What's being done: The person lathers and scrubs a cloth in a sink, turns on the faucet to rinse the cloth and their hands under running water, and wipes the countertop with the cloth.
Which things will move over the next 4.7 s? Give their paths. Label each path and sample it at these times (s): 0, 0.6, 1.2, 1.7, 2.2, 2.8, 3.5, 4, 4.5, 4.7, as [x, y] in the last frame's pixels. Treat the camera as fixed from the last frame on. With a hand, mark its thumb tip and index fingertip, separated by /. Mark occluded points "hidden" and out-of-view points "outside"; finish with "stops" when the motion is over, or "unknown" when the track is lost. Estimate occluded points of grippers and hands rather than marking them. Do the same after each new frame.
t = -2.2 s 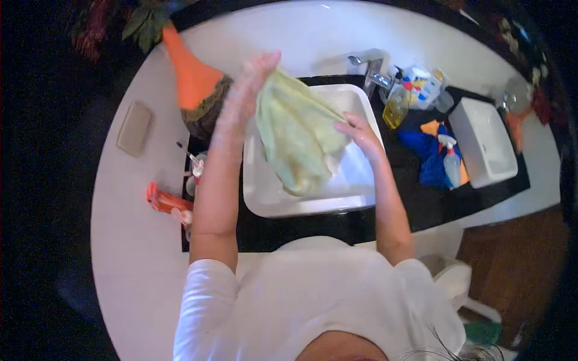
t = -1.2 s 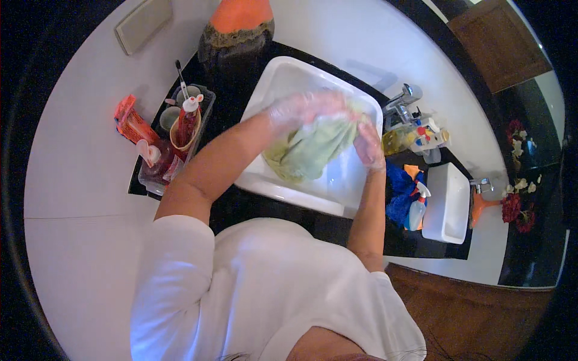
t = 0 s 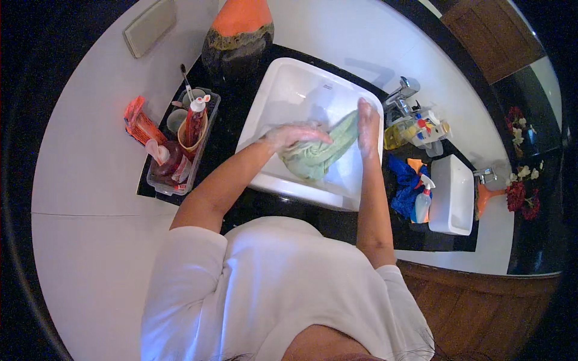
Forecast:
light green cloth: [318, 152] [326, 128] [317, 152] [323, 129] [318, 142] [320, 144] [315, 134] [328, 143] [325, 120] [307, 127]
left hand: [331, 132]/[332, 139] [320, 70]/[327, 80] [338, 117]/[344, 121] [310, 90]/[329, 102] [293, 110]/[311, 115] [321, 102]/[338, 112] [317, 118]/[328, 122] [337, 116]/[347, 121] [318, 96]/[323, 95] [300, 116]/[310, 115]
right hand: [363, 100]/[358, 111] [370, 141]/[368, 140] [330, 108]/[329, 117] [356, 113]/[359, 117] [286, 128]/[290, 128] [334, 116]/[338, 119] [288, 125]/[293, 127] [343, 119]/[343, 123] [343, 135]/[349, 129] [281, 121]/[284, 117]

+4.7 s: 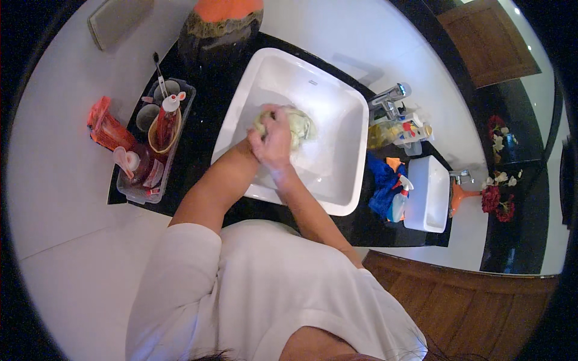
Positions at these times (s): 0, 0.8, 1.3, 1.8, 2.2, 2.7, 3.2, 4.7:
light green cloth: [294, 126] [322, 130] [302, 134] [304, 128] [341, 140] [301, 150] [295, 165] [305, 116]
left hand: [286, 113]/[297, 112] [331, 117]/[338, 110] [304, 110]/[310, 112] [322, 109]/[328, 115] [409, 135]/[404, 122] [302, 113]/[311, 120] [310, 119]/[321, 122] [285, 84]/[297, 94]
right hand: [268, 121]/[271, 115] [326, 127]/[337, 115] [318, 130]/[320, 118] [314, 133]/[314, 140] [354, 115]/[357, 99] [260, 148]/[273, 128] [296, 127]/[311, 116] [333, 121]/[340, 121]

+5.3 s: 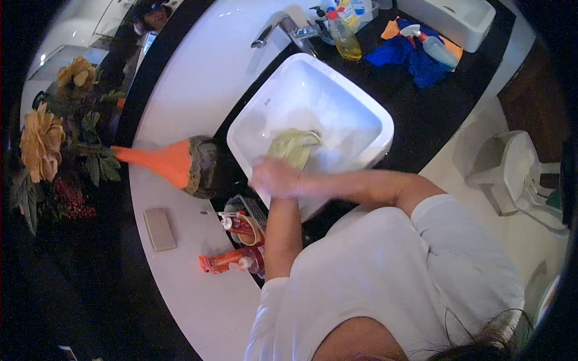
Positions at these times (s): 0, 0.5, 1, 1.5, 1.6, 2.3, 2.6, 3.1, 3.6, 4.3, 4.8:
light green cloth: [291, 149] [301, 135] [292, 126] [320, 166] [305, 133] [286, 142] [301, 143] [307, 140] [289, 147] [304, 139] [283, 131]
left hand: [267, 141]/[281, 130] [271, 126]/[286, 121] [263, 127]/[273, 120] [280, 130]/[291, 122] [287, 132]/[291, 121] [243, 128]/[247, 123] [292, 136]/[290, 130] [265, 133]/[276, 123] [256, 135]/[272, 124] [282, 135]/[283, 125] [255, 142]/[269, 132]
right hand: [260, 172]/[265, 168] [301, 122]/[305, 116] [305, 128]/[310, 120] [276, 128]/[291, 125] [277, 130]/[290, 126] [307, 123]/[307, 118] [268, 179]/[271, 171] [295, 111]/[299, 110] [295, 134]/[296, 124] [308, 106]/[308, 100] [283, 147]/[283, 135]

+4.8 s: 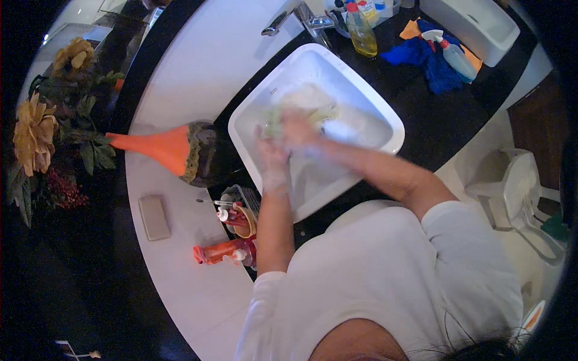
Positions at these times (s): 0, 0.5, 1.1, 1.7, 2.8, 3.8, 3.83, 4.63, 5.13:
light green cloth: [287, 123] [304, 129] [286, 127] [302, 122] [311, 118] [311, 118] [314, 117] [320, 115] [313, 113]
chrome faucet handle: [322, 22] [322, 22] [322, 22] [322, 22] [315, 24] [310, 27] stops
left hand: [257, 132]/[273, 122] [282, 122]/[294, 112] [260, 137]/[263, 126] [280, 126]/[290, 118] [311, 107]/[320, 108] [312, 111]/[320, 110] [314, 110]/[323, 109] [321, 108]/[326, 104] [314, 100]/[317, 100]
right hand: [286, 140]/[288, 127] [275, 142]/[284, 140] [315, 121]/[314, 113] [276, 142]/[283, 139] [338, 29]/[338, 24] [323, 57]/[327, 58] [323, 70]/[326, 71] [325, 94]/[329, 95] [295, 60]/[292, 63]

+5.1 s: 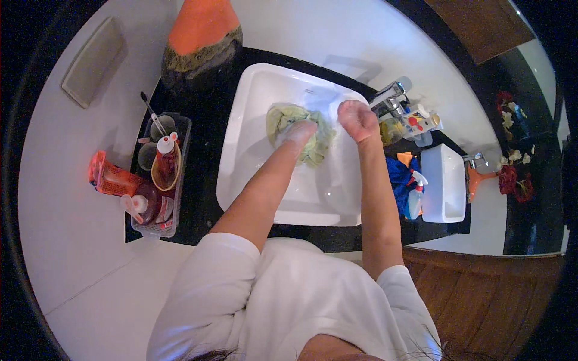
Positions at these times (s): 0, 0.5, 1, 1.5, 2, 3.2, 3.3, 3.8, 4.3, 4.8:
light green cloth: [298, 133] [302, 135] [292, 127] [313, 147] [321, 126] [293, 145] [310, 138] [314, 143] [296, 144] [298, 167]
left hand: [313, 128]/[310, 128] [321, 126]/[319, 126] [309, 127]/[305, 129] [344, 140]/[339, 129] [309, 91]/[317, 94] [305, 113]/[314, 114] [321, 118]/[325, 119] [313, 105]/[328, 111] [289, 116]/[299, 120] [312, 126]/[322, 127]
right hand: [356, 103]/[355, 103] [336, 123]/[328, 121] [315, 155]/[311, 133] [331, 133]/[337, 122] [354, 129]/[351, 123] [296, 128]/[294, 118] [297, 123]/[297, 121] [337, 119]/[339, 120] [286, 140]/[290, 138] [300, 130]/[301, 133]

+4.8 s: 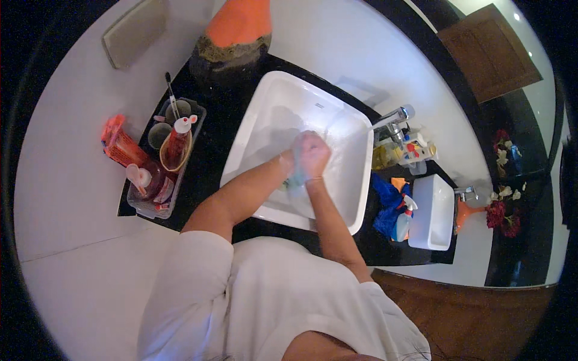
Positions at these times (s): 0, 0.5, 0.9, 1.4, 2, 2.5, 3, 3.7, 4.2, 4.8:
light green cloth: [297, 173] [309, 142] [298, 143] [295, 166] [322, 138] [317, 152] [330, 135] [294, 160] [330, 168] [292, 161]
left hand: [316, 136]/[325, 138] [311, 104]/[322, 115] [303, 130]/[313, 137] [323, 133]/[329, 142] [320, 117]/[327, 115] [318, 135]/[326, 137] [334, 94]/[339, 100] [274, 173]/[269, 167] [305, 138]/[286, 118] [281, 153]/[277, 132]
right hand: [304, 137]/[305, 140] [324, 153]/[334, 141] [275, 140]/[281, 136] [309, 145]/[310, 142] [333, 152]/[344, 145] [319, 132]/[323, 135] [367, 127]/[370, 130] [306, 192]/[301, 183] [384, 159]/[379, 147] [322, 156]/[330, 150]

